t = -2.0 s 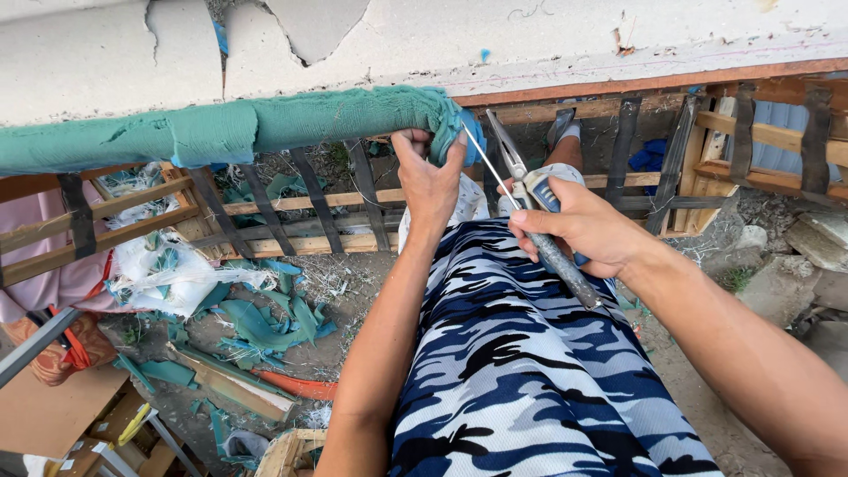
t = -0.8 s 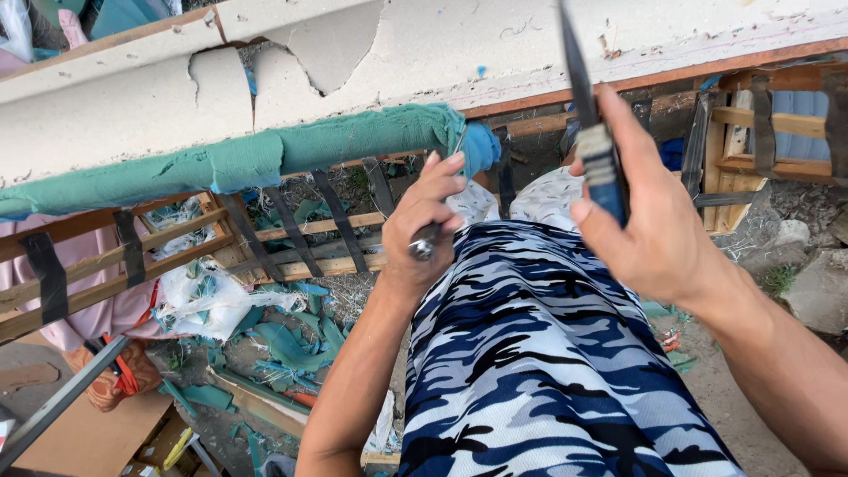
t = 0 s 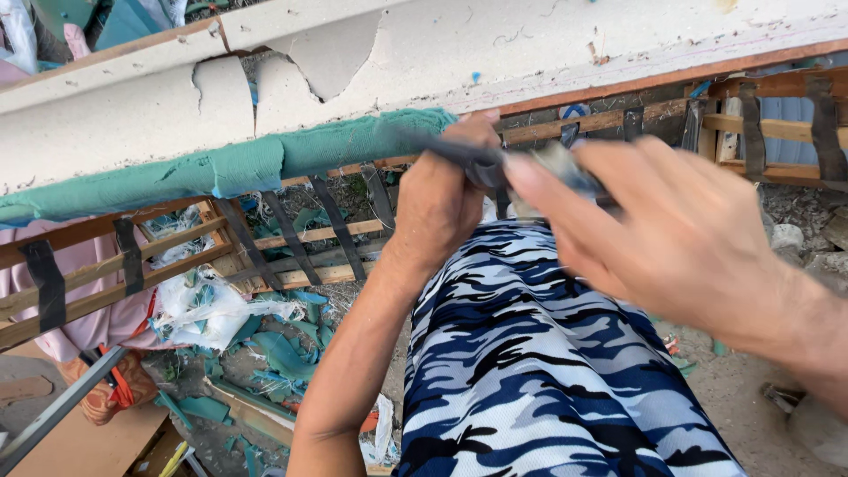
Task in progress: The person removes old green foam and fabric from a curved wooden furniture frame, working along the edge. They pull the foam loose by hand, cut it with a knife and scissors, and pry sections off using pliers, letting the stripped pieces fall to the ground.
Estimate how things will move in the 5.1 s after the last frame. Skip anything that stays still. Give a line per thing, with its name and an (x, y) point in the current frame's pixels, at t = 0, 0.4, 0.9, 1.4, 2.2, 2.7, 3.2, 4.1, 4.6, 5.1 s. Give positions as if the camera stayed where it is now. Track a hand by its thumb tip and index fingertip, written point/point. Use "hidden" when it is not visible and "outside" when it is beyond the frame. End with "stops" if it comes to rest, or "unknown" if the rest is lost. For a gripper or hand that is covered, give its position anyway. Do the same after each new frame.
needle-nose pliers with blue-grey handles: (537, 175) (509, 121) (617, 149) (535, 184) (516, 185) (560, 170) (525, 183) (526, 114) (531, 133) (503, 121)
long screwdriver with dark handle: (482, 150) (436, 98) (418, 160) (403, 216) (430, 203) (426, 49) (448, 221) (440, 195) (398, 184) (405, 187)
left hand: (495, 158)/(490, 132) (469, 93)/(459, 63) unknown
right hand: (567, 226)/(534, 168) (553, 183)/(528, 86) (597, 206)/(618, 112) (537, 210)/(532, 156) (518, 209)/(515, 156) (557, 200)/(554, 142) (537, 213)/(527, 158) (565, 108)/(528, 82) (546, 161)/(527, 130) (528, 117)/(514, 91)

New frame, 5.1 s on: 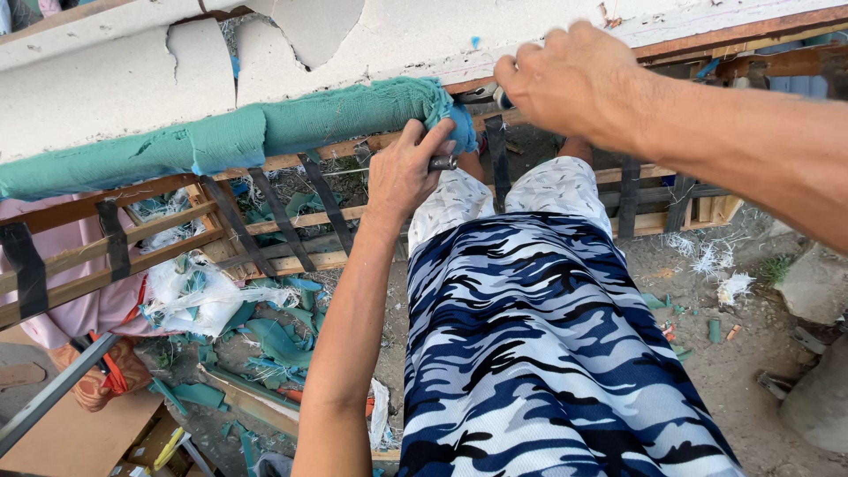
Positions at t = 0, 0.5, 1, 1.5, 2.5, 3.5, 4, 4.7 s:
needle-nose pliers with blue-grey handles: (504, 95) (554, 106) (512, 126) (497, 127) (544, 162) (571, 75) (493, 150) (500, 175)
long screwdriver with dark handle: (400, 167) (407, 172) (412, 181) (387, 149) (416, 160) (404, 152) (409, 155) (442, 189)
left hand: (454, 148)/(451, 122) (457, 151)/(455, 123) (466, 156)/(452, 111) (441, 115)/(417, 73) (477, 123)/(440, 71) (456, 126)/(435, 81) (441, 130)/(421, 105) (503, 218)/(470, 206)
right hand: (531, 92)/(516, 63) (577, 131)/(549, 98) (511, 158)/(509, 130) (487, 145)/(485, 99) (561, 193)/(541, 143) (590, 86)/(578, 59) (507, 173)/(502, 119) (495, 206)/(503, 158)

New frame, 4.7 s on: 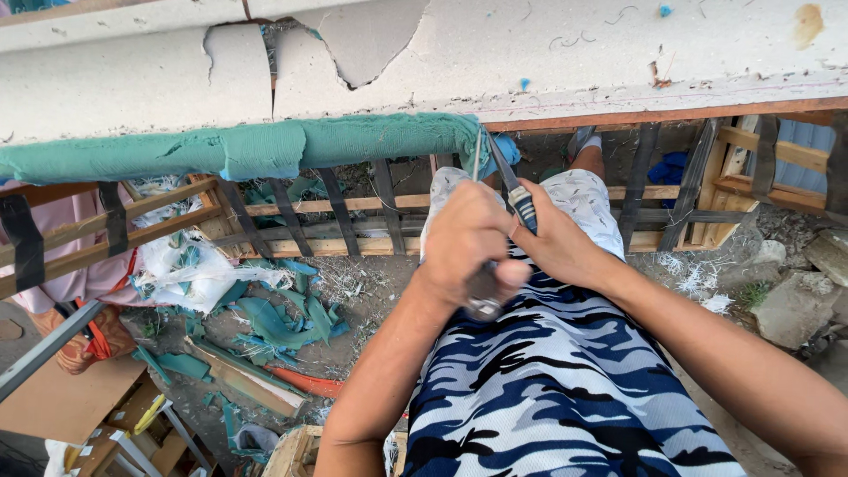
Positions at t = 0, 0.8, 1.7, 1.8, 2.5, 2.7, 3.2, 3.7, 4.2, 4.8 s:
needle-nose pliers with blue-grey handles: (518, 196) (634, 236) (608, 224) (609, 221) (574, 236) (587, 232) (580, 220) (585, 205) (553, 158) (576, 174)
long screwdriver with dark handle: (480, 232) (573, 236) (557, 214) (558, 212) (542, 217) (543, 220) (539, 215) (545, 203) (520, 146) (542, 156)
left hand: (539, 270)/(505, 250) (601, 275)/(617, 242) (464, 125)/(459, 113) (462, 128)/(459, 113) (494, 130)/(460, 112) (498, 133)/(460, 113) (491, 128)/(460, 112) (488, 128)/(456, 112) (475, 127)/(429, 130) (427, 87)/(387, 124)
right hand: (510, 227)/(521, 178) (630, 265)/(599, 236) (599, 273)/(587, 218) (604, 268)/(588, 215) (572, 270)/(570, 215) (574, 273)/(565, 222) (560, 255)/(561, 211) (561, 235)/(564, 195) (527, 168)/(536, 117) (550, 194)/(567, 144)

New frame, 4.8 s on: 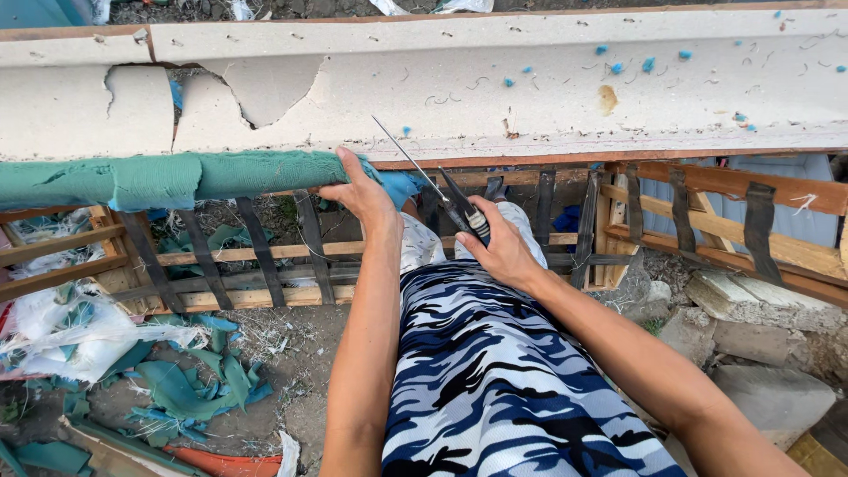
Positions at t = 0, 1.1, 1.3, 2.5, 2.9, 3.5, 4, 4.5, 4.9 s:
needle-nose pliers with blue-grey handles: (472, 215) (386, 231) (402, 224) (444, 180) (425, 166) (462, 168) (455, 175) (441, 181) (422, 194)
long screwdriver with dark handle: (443, 199) (342, 200) (326, 202) (353, 159) (356, 152) (354, 156) (347, 164) (342, 166) (335, 164)
strip of green fabric and blue foam: (172, 179) (180, 177) (180, 177) (149, 173) (132, 174) (134, 176) (170, 174) (160, 177) (128, 183)
left hand: (335, 135)/(303, 170) (332, 196)/(348, 182) (326, 190)/(329, 180) (388, 145)/(377, 147) (390, 140)/(380, 140) (390, 140)/(380, 141) (385, 146)/(372, 146) (383, 150)/(371, 150) (375, 143)/(362, 142)
right hand: (451, 232)/(464, 189) (390, 251)/(377, 205) (400, 251)/(398, 206) (444, 212)/(433, 199) (430, 200)/(414, 180) (467, 199)/(465, 172) (467, 208)/(469, 159) (462, 220)/(457, 170) (394, 201)/(402, 185)

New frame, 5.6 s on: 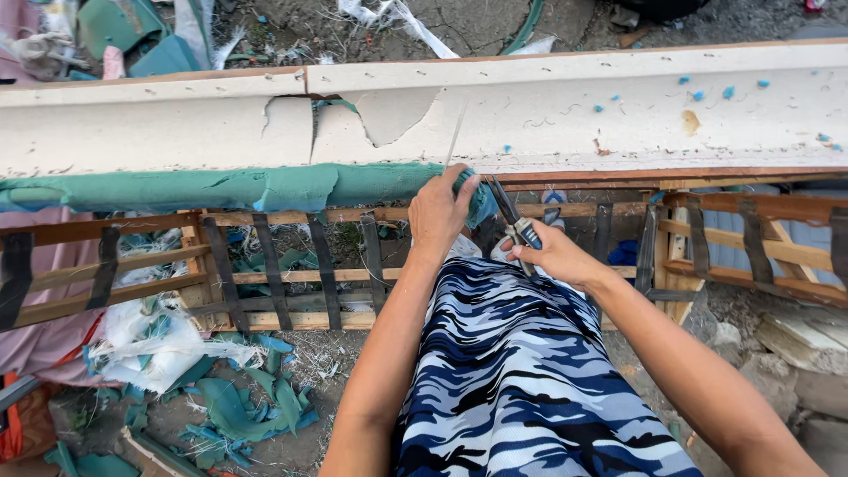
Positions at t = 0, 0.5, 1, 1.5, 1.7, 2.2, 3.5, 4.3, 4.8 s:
needle-nose pliers with blue-grey handles: (518, 228) (507, 226) (534, 199) (507, 235) (503, 233) (520, 219) (498, 258) (433, 214) (434, 223)
long screwdriver with dark handle: (443, 178) (439, 188) (460, 184) (451, 195) (449, 197) (416, 183) (476, 208) (525, 254) (528, 263)
strip of green fabric and blue foam: (272, 188) (281, 187) (280, 186) (281, 186) (280, 186) (287, 187) (287, 187) (287, 187) (294, 192)
left hand: (475, 176)/(463, 164) (469, 176)/(465, 171) (467, 189)/(485, 166) (470, 202)/(476, 189) (472, 201)/(470, 190) (449, 195)/(442, 164) (500, 235)/(515, 220) (452, 201)/(442, 171) (453, 201)/(450, 189)
right hand: (503, 244)/(497, 232) (491, 240)/(488, 228) (513, 214)/(513, 191) (501, 260)/(498, 246) (499, 258)/(494, 243) (521, 242)/(520, 212) (531, 266)/(539, 233) (538, 280)/(527, 248) (541, 286)/(529, 255)

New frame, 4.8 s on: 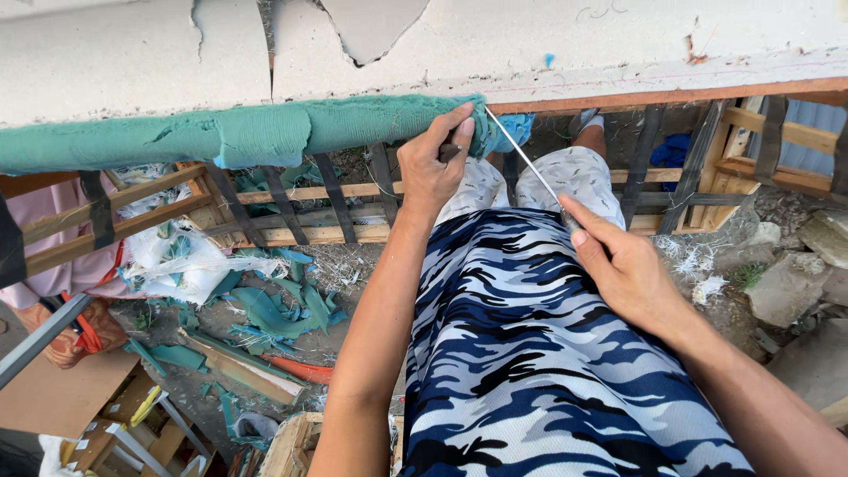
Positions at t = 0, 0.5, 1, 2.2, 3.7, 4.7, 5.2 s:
needle-nose pliers with blue-grey handles: (447, 152) (455, 151) (458, 146) (464, 161) (459, 143) (461, 136) (455, 172)
long screwdriver with dark handle: (562, 205) (544, 185) (550, 194) (555, 167) (547, 213) (557, 171) (604, 144)
left hand: (470, 122)/(466, 106) (477, 122)/(474, 105) (484, 120)/(468, 106) (487, 133)/(474, 122) (489, 127)/(479, 97) (490, 127)/(450, 87) (482, 140)/(463, 120)
right hand: (575, 235)/(563, 195) (548, 217)/(545, 176) (563, 224)/(550, 183) (558, 190)/(547, 151) (559, 233)/(545, 197) (576, 212)/(560, 169) (640, 177)/(605, 139)

